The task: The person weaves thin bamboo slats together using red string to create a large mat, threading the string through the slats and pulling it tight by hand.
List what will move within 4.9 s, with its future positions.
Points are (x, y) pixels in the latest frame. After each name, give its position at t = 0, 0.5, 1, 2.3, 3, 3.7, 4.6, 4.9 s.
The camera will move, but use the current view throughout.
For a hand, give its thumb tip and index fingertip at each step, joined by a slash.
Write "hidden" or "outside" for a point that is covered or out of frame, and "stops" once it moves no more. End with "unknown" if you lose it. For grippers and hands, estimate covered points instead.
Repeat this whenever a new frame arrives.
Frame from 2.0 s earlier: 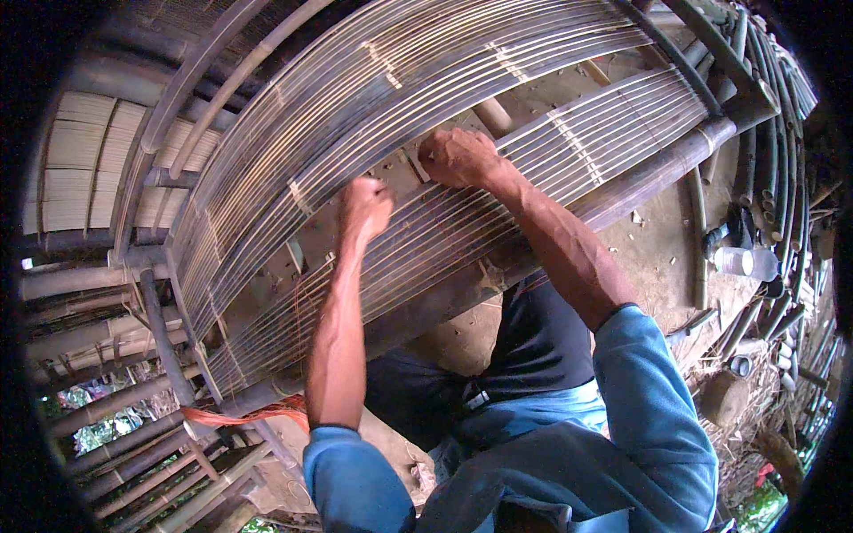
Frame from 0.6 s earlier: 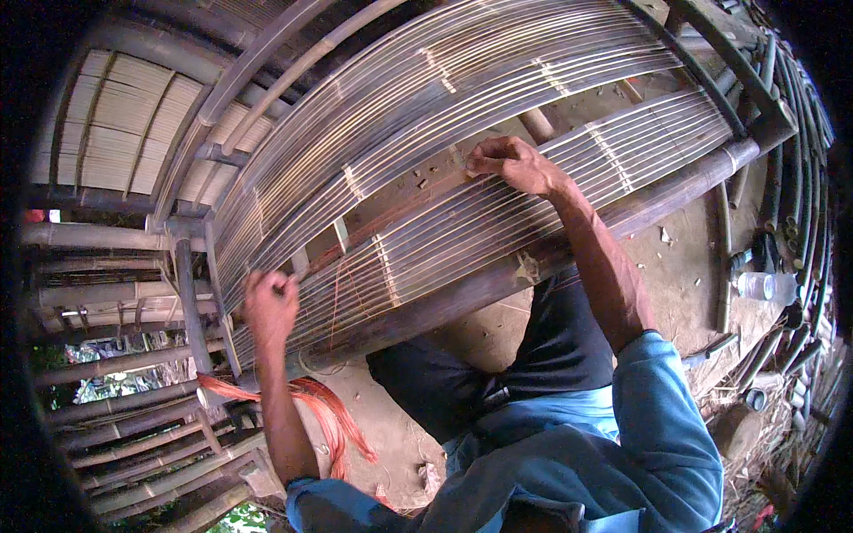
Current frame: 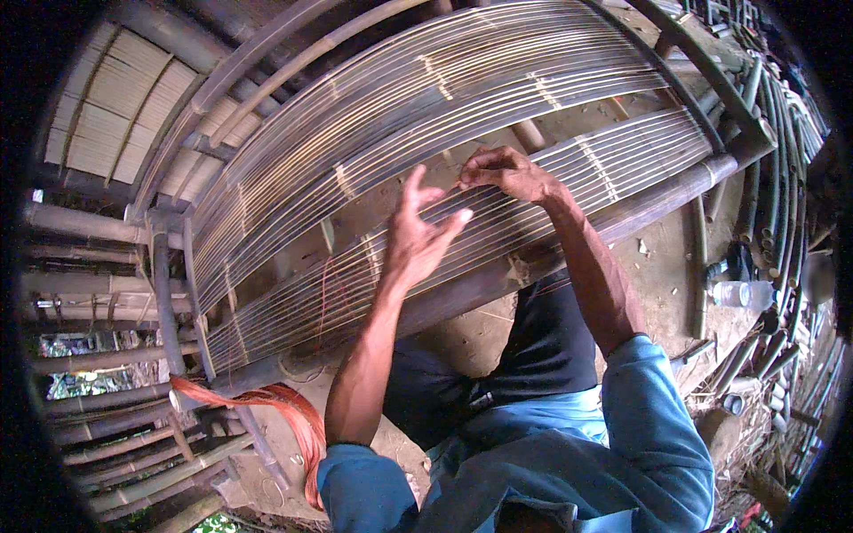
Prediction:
thin red string: (446, 195) (392, 297) (415, 356) (367, 294) (341, 288) (451, 223) stops
thin red string: hidden hidden (445, 224) (445, 224) (445, 224) (635, 152) (655, 176) (638, 127)
left hand: (467, 213)/(420, 168) (352, 377)/(362, 387) (377, 430)/(388, 436) (317, 398)/(306, 392) (316, 380)/(308, 377) (353, 339)/(338, 322) (656, 225)/(649, 190) (573, 149)/(573, 159)
right hand: (466, 182)/(462, 182) (432, 256)/(436, 233) (434, 323)/(460, 302) (386, 221)/(391, 218) (340, 205)/(362, 201) (612, 126)/(622, 112) (641, 173)/(642, 181) (664, 111)/(642, 110)

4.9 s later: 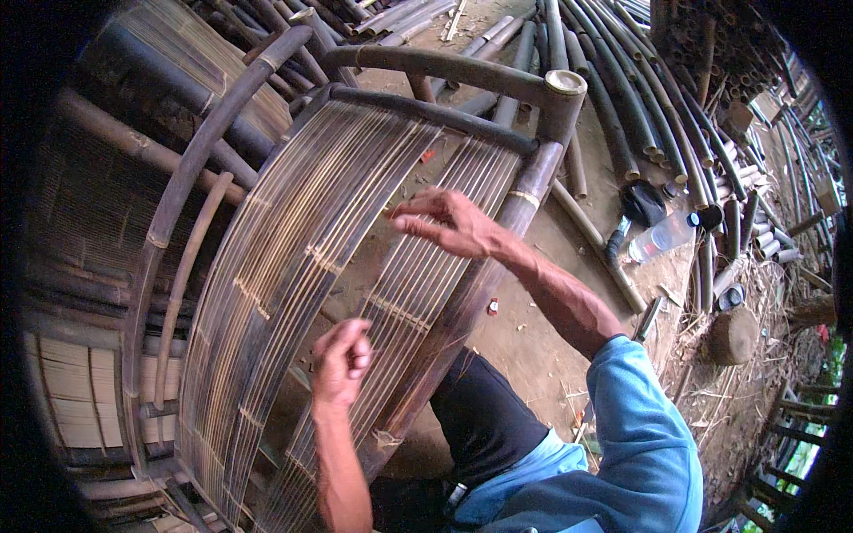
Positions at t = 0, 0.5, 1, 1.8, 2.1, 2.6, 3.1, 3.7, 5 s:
thin red string: (380, 273) (380, 247) (407, 332) (479, 378) (572, 330) (460, 439) (441, 242) stops
long thin bamboo slat: hidden hidden hidden hidden hidden hidden hidden (352, 258) (361, 290)
left hand: (354, 324)/(364, 325) (375, 253)/(373, 258) (408, 229)/(402, 219) (489, 431)/(478, 427) (524, 426)/(509, 421) outside (324, 381)/(315, 372) (299, 359)/(287, 353) (313, 369)/(308, 366)
right hand: (398, 225)/(394, 221) (391, 213)/(404, 211) (413, 213)/(415, 207) (519, 341)/(470, 193) (716, 233)/(734, 147) (476, 421)/(494, 375) (549, 317)/(548, 299) (525, 150)/(510, 136) (406, 177)/(415, 166)

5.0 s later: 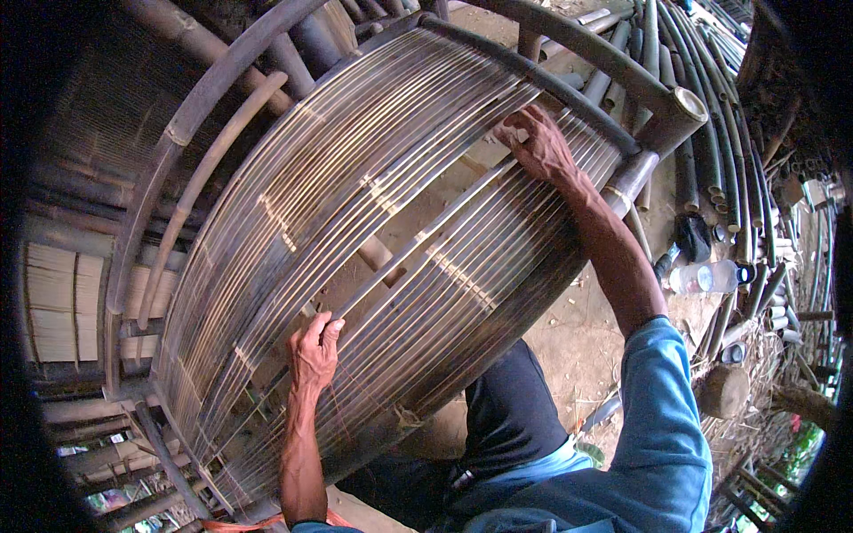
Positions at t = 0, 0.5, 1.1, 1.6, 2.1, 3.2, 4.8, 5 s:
long thin bamboo slat: (416, 241) (391, 254) (312, 339) (315, 343) (325, 332) (420, 243) (419, 242) (403, 245)
left hand: (336, 321)/(328, 314) (362, 288)/(358, 281) (284, 370)/(278, 380) (294, 370)/(280, 387) (299, 362)/(283, 362) (326, 324)/(323, 327) (303, 322)/(309, 329) (288, 330)/(294, 336)
right hand: (498, 131)/(505, 122) (556, 111)/(555, 89) (430, 209)/(438, 195) (426, 227)/(439, 210) (425, 219)/(435, 200) (499, 154)/(511, 145) (502, 153)/(517, 148) (485, 157)/(502, 156)

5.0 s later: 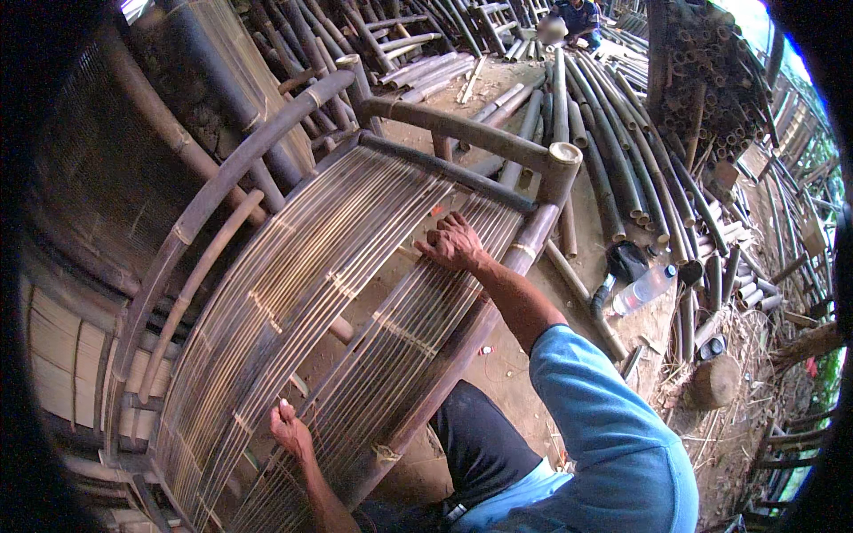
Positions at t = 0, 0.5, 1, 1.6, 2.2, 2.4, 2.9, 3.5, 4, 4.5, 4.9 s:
long thin bamboo slat: (367, 324) (372, 324) (373, 322) (373, 324) (374, 323) (373, 323) (364, 341) (337, 372) (320, 391) (324, 391) (329, 374)
right hand: (420, 245)/(435, 242) (425, 243)/(440, 241) (425, 242)/(441, 239) (426, 243)/(440, 241) (428, 242)/(441, 237) (426, 245)/(441, 242) (440, 239)/(449, 231) (440, 226)/(439, 198) (430, 224)/(438, 216) (442, 221)/(449, 208) (433, 223)/(442, 201)

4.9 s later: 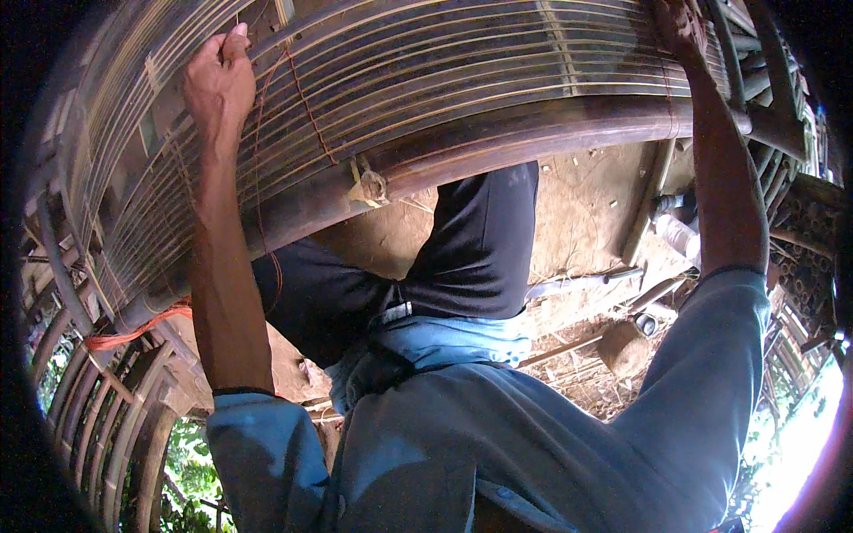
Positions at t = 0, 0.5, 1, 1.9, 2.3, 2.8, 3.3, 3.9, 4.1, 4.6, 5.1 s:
thin red string: (666, 87) (666, 87) (666, 87) (619, 28) outside outside (624, 25) (650, 136) (641, 137) (633, 20) (636, 13)
long thin bamboo slat: (340, 13) outside outside outside outside (351, 19) outside outside outside outside outside
left hand: (244, 25)/(234, 38) (236, 31)/(234, 45) (165, 82)/(177, 78) (644, 44)/(628, 61) outside outside outside outside outside outside outside
right hand: outside outside (651, 54)/(670, 44) (707, 32)/(683, 28) outside outside (717, 101)/(697, 89) (753, 419)/(769, 381) (742, 382)/(745, 365) (669, 35)/(693, 35) (705, 6)/outside

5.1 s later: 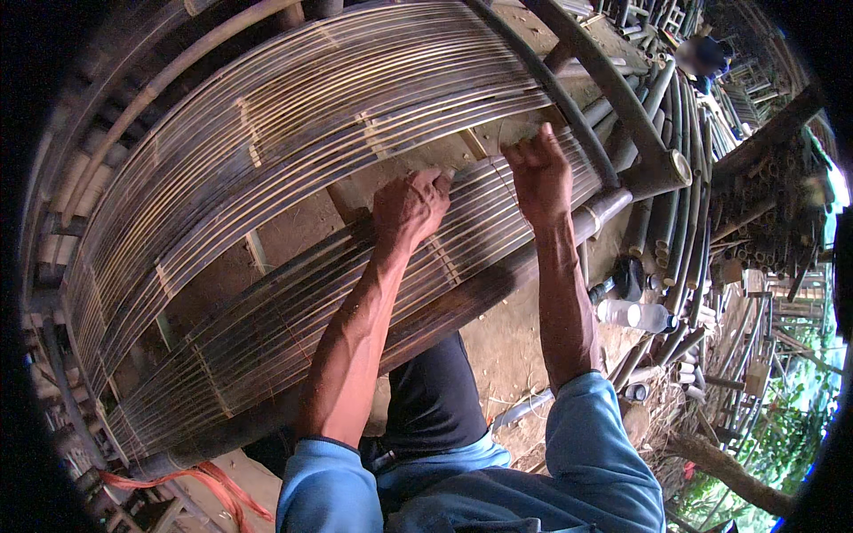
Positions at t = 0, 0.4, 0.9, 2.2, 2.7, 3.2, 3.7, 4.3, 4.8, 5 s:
thin red string: (280, 333) (280, 333) (280, 333) (193, 372) (265, 294) (267, 296) (269, 296) stops
thin red string: (496, 171) (487, 172) (501, 202) stops
long thin bamboo slat: (353, 227) (352, 229) (260, 280) (258, 282) (279, 269) (276, 267) (276, 264) (277, 262) (273, 266) (280, 262)
left hand: (448, 171)/(435, 190) (447, 173)/(439, 187) (361, 245)/(340, 234) (117, 495)/(115, 479) (240, 256)/(243, 250) (250, 257)/(255, 254) (251, 254)/(255, 248) (255, 254)/(257, 251) (251, 257)/(253, 254) (258, 251)/(260, 247)
right hand: (544, 130)/(522, 138) (491, 184)/(503, 221) (585, 247)/(572, 243) (304, 231)/(307, 217) (275, 247)/(270, 234) (272, 252)/(265, 248) (272, 244)/(263, 238) (274, 237)/(268, 231) (275, 241)/(272, 238) (283, 237)/(281, 234)

